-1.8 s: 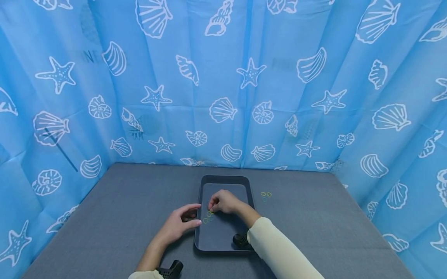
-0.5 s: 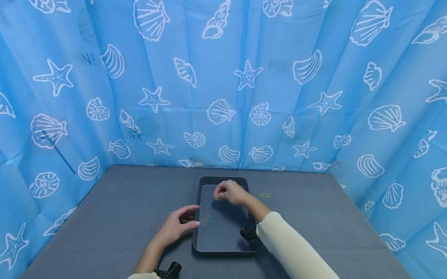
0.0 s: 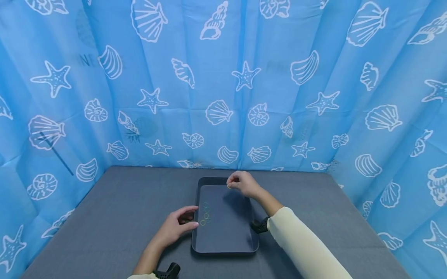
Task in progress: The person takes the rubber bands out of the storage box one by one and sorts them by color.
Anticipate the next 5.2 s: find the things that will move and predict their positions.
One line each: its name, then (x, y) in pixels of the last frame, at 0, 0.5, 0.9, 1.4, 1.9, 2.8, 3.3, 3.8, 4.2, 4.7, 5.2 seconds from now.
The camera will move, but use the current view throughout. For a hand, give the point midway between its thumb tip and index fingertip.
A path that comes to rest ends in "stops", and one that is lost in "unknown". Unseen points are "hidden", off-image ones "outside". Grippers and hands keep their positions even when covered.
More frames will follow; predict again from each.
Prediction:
yellow rubber band: (230, 188) (246, 187) (256, 190) (264, 194) (269, 197) stops
right hand: (232, 185) (248, 183) (259, 186) (268, 191) (273, 194) (275, 194) (275, 193) (270, 189) (259, 185) (244, 187) (231, 193)

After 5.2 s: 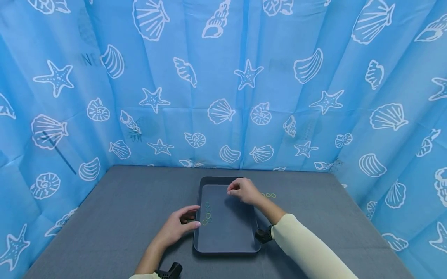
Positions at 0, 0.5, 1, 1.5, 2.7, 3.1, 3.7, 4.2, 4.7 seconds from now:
green rubber band: (210, 207) (210, 207) (210, 207) (210, 207) (210, 208) (210, 208) (210, 209) (214, 201) (226, 194)
right hand: (233, 192) (223, 196) (216, 203) (215, 205) (215, 207) (214, 208) (214, 208) (218, 199) (230, 190)

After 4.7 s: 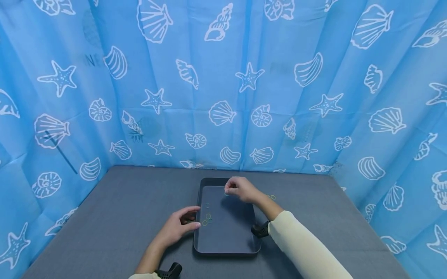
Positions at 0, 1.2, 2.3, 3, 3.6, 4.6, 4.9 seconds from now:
green rubber band: (226, 195) (260, 202) (270, 204) stops
right hand: (230, 191) (264, 198) (274, 202) (274, 200) (274, 199) (265, 183) (256, 178)

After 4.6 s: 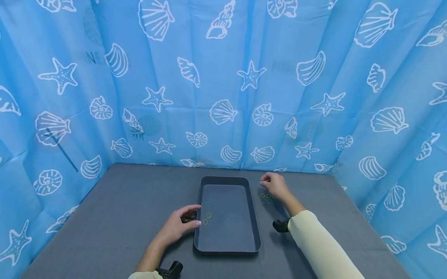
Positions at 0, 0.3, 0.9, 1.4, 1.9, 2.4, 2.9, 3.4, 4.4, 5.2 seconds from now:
green rubber band: (208, 203) (208, 203) (208, 203) (208, 203) (208, 203) (208, 203) (208, 203) (208, 203) (212, 198) (226, 200)
right hand: (265, 183) (257, 177) (241, 176) (229, 183) (218, 192) (213, 198) (212, 201) (212, 202) (216, 196) (229, 197)

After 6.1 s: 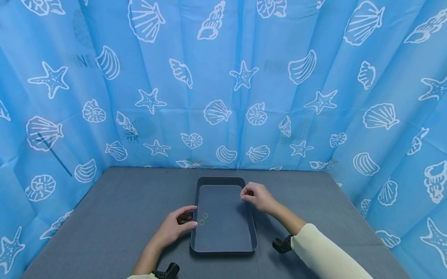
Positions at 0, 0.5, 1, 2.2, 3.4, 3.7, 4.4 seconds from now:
green rubber band: (242, 201) (254, 202) (262, 203) (272, 201) stops
right hand: (246, 197) (259, 199) (267, 200) (277, 199) (269, 188) (262, 185) (244, 184)

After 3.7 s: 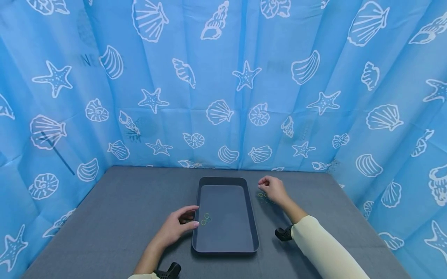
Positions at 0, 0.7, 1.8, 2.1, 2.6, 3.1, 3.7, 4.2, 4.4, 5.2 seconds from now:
yellow rubber band: (207, 215) (207, 215) (207, 215) (207, 215) (207, 215) (207, 215) (207, 216) (207, 215) (207, 214) (213, 200)
right hand: (264, 186) (246, 185) (224, 196) (218, 200) (212, 207) (210, 212) (210, 213) (210, 213) (210, 211) (217, 198)

